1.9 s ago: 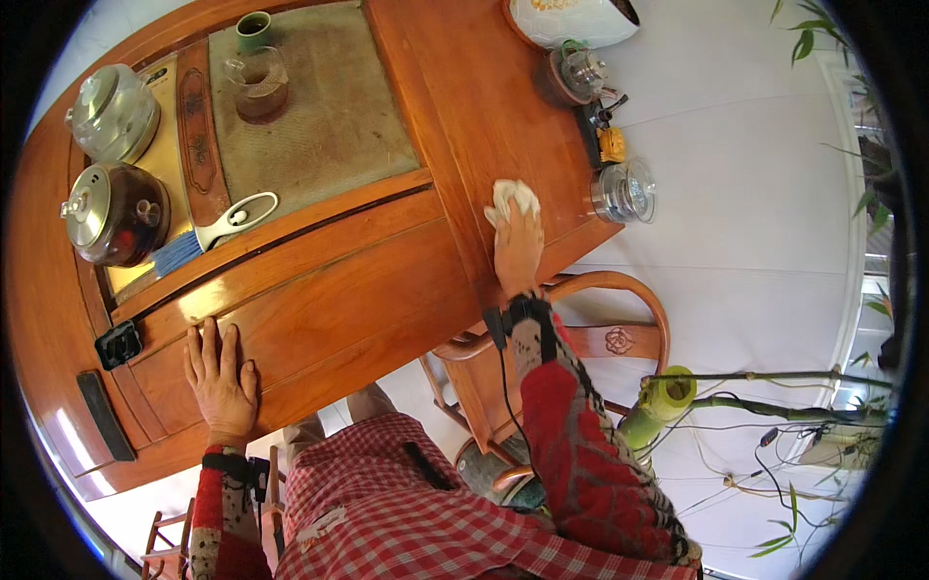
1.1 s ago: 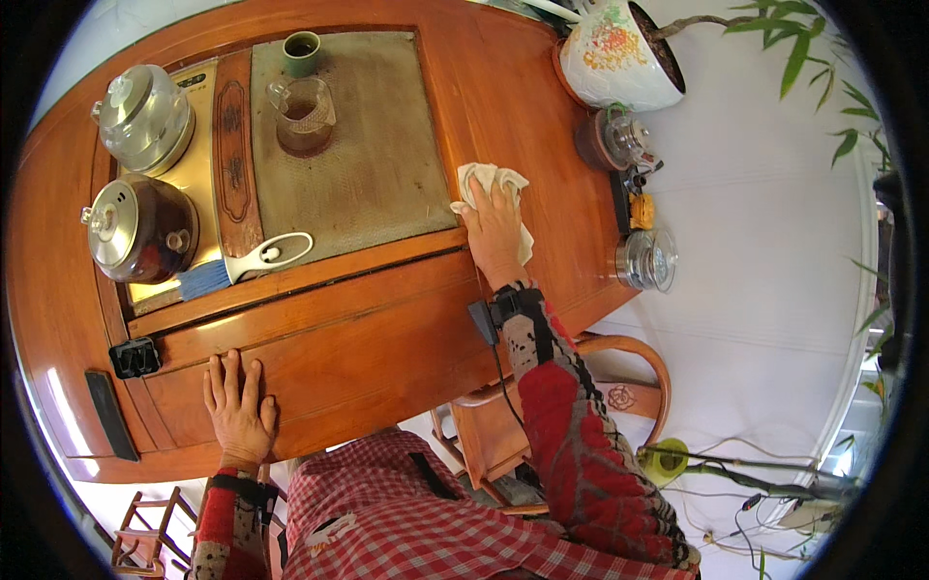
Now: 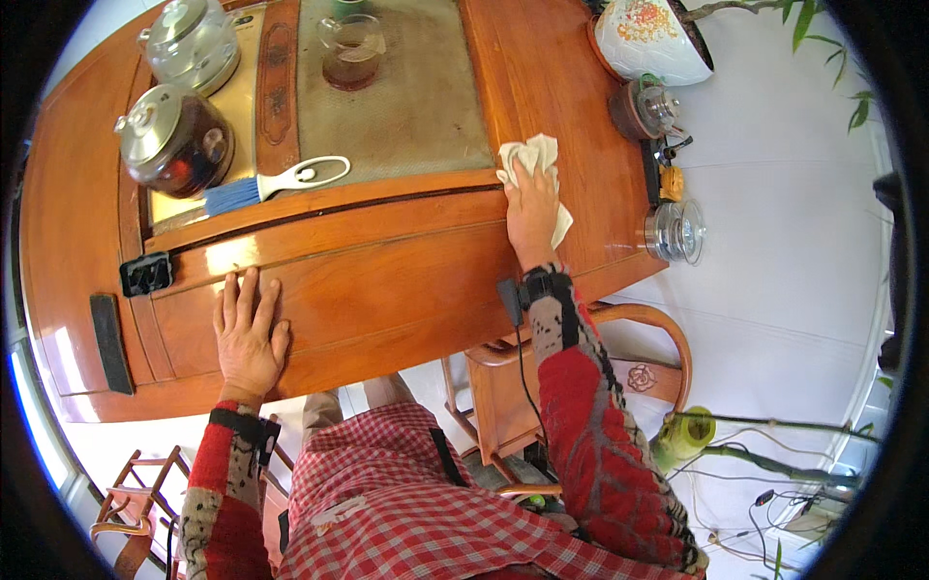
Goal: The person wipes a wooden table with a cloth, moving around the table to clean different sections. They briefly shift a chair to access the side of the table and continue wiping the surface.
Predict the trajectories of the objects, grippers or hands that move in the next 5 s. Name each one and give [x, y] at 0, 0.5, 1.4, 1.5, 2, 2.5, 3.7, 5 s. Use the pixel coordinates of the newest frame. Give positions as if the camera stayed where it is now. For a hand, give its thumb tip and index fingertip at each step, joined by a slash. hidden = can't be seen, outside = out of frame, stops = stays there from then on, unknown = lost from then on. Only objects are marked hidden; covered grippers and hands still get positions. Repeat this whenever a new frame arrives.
off-white wiping cloth: [533, 174] [440, 237] [392, 242] [354, 249] [238, 254] [475, 183] [277, 269] [576, 225]
left hand: [280, 322]/[271, 281] [274, 320]/[265, 287] [204, 357]/[189, 328] [205, 357]/[191, 328] [194, 359]/[183, 330] [184, 362]/[173, 332] [199, 356]/[184, 325] [176, 365]/[166, 336]
right hand: [509, 182]/[517, 158] [411, 251]/[414, 224] [367, 257]/[367, 238] [332, 268]/[330, 248] [219, 286]/[211, 257] [454, 210]/[468, 180] [248, 298]/[247, 262] [558, 238]/[575, 219]

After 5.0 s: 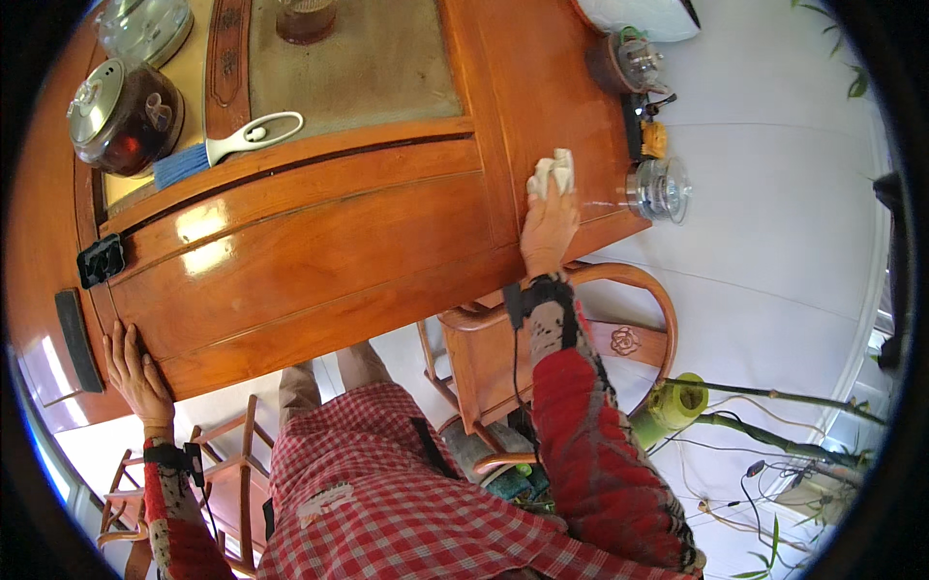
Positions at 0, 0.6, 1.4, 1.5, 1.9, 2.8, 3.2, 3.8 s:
off-white wiping cloth: [553, 180] [522, 217] [232, 324] [223, 323] [254, 321] [144, 300] [224, 256] [203, 347]
left hand: [142, 355]/[130, 325] [153, 351]/[138, 319] [163, 341]/[145, 311] [163, 341]/[145, 312] [160, 347]/[136, 316] [151, 348]/[125, 325] [131, 377]/[106, 362] [72, 367]/[62, 373]
right hand: [533, 194]/[551, 174] [500, 231]/[516, 207] [243, 371]/[232, 350] [233, 372]/[222, 352] [264, 368]/[253, 350] [138, 334]/[128, 313] [217, 289]/[206, 258] [220, 390]/[199, 373]

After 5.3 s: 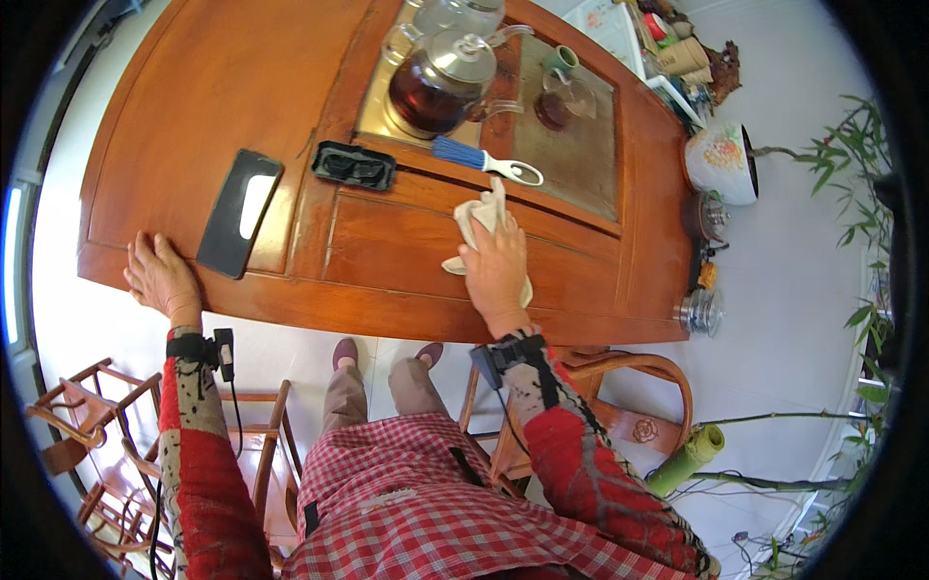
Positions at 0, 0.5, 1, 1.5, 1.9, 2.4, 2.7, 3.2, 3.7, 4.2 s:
off-white wiping cloth: [486, 232] [468, 248] [474, 246] [478, 249] [478, 248] [476, 249] [476, 248] [472, 251] [457, 236] [341, 133]
small black plastic tray: [354, 165] [354, 165] [361, 168] [210, 122] [156, 137] stops
black smartphone: [239, 213] [239, 213] [239, 213] [239, 213] [239, 213] [242, 201] [234, 199] [178, 191] stops
left hand: [159, 237]/[138, 233] [155, 238]/[136, 236] [343, 193]/[357, 129] [221, 153]/[194, 140] [174, 152]/[142, 158] [260, 228]/[212, 172] [243, 238]/[205, 178] [231, 231]/[199, 189] [301, 248]/[272, 218] [301, 252]/[272, 222]
right hand: [458, 249]/[469, 218] [441, 267]/[451, 238] [449, 266]/[460, 239] [454, 266]/[465, 240] [454, 266]/[466, 240] [452, 268]/[464, 241] [452, 268]/[463, 241] [445, 268]/[455, 241] [421, 251]/[430, 222] [300, 150]/[313, 114]

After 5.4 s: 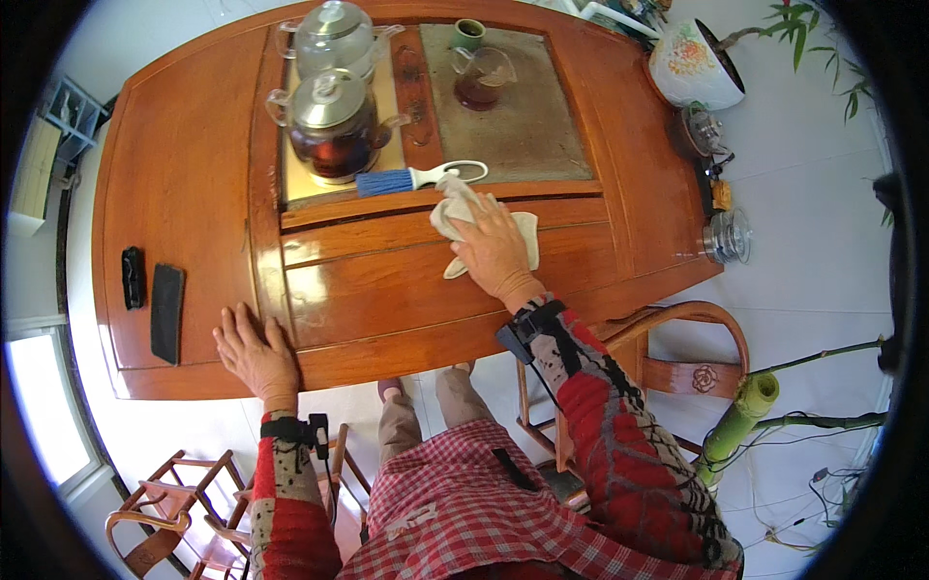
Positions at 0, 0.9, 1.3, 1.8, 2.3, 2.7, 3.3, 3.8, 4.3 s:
off-white wiping cloth: [473, 222] [617, 184] [609, 230] [487, 230] [323, 307] [518, 285] [643, 213] [645, 240] [621, 271]
left hand: [266, 323]/[237, 306] [258, 330]/[231, 312] [269, 325]/[240, 308] [278, 321]/[247, 304] [272, 320]/[242, 302] [261, 322]/[232, 305] [244, 329]/[219, 312] [245, 333]/[220, 315] [295, 292]/[274, 271]
right hand: [455, 245]/[454, 217] [605, 187]/[613, 170] [591, 227]/[604, 212] [450, 236]/[469, 210] [307, 350]/[301, 325] [495, 308]/[501, 283] [630, 214]/[641, 199] [631, 241]/[641, 228] [604, 281]/[617, 264]

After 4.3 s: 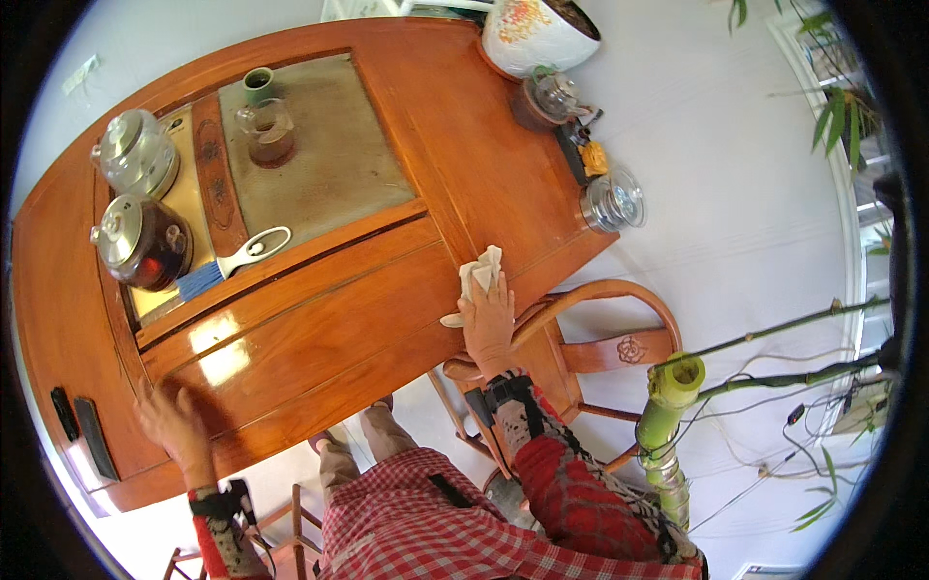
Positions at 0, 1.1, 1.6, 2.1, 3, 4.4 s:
off-white wiping cloth: [480, 283] [409, 90] [421, 87] [462, 156] [491, 204] [492, 121]
left hand: [177, 394]/[155, 380] [241, 371]/[206, 351] [236, 372]/[203, 353] [233, 357]/[202, 342] [237, 354]/[204, 337] [226, 365]/[195, 349]
right hand: [462, 299]/[476, 275] [384, 90]/[396, 74] [397, 91]/[410, 74] [434, 162]/[455, 142] [467, 208]/[482, 189] [468, 116]/[486, 111]

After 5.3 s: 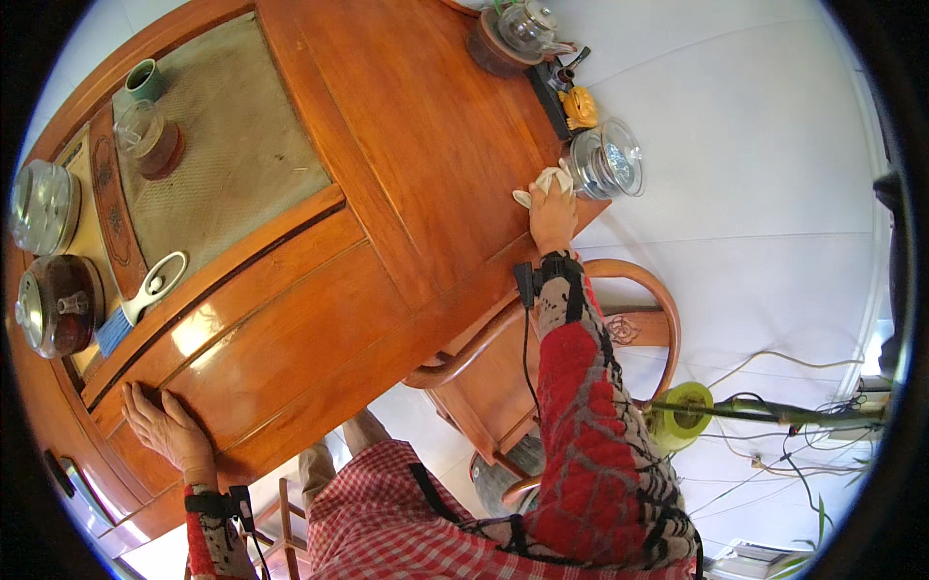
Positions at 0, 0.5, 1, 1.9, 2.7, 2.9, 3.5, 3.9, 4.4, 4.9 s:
off-white wiping cloth: [549, 187] [514, 247] [512, 214] [415, 72] [384, 286] [346, 325] [186, 336] [106, 397] [148, 466] [250, 322]
left hand: [160, 393]/[129, 382] [167, 381]/[136, 370] [169, 389]/[137, 378] [169, 406]/[136, 393] [179, 378]/[147, 366] [161, 431]/[132, 415] [133, 480]/[121, 486] unknown
right hand: [530, 184]/[552, 175] [492, 249]/[516, 231] [486, 214]/[511, 196] [386, 77]/[396, 55] [353, 299]/[362, 261] [321, 347]/[328, 308] [165, 355]/[166, 314] [103, 422]/[88, 390] [155, 498]/[140, 479] [238, 349]/[229, 313]

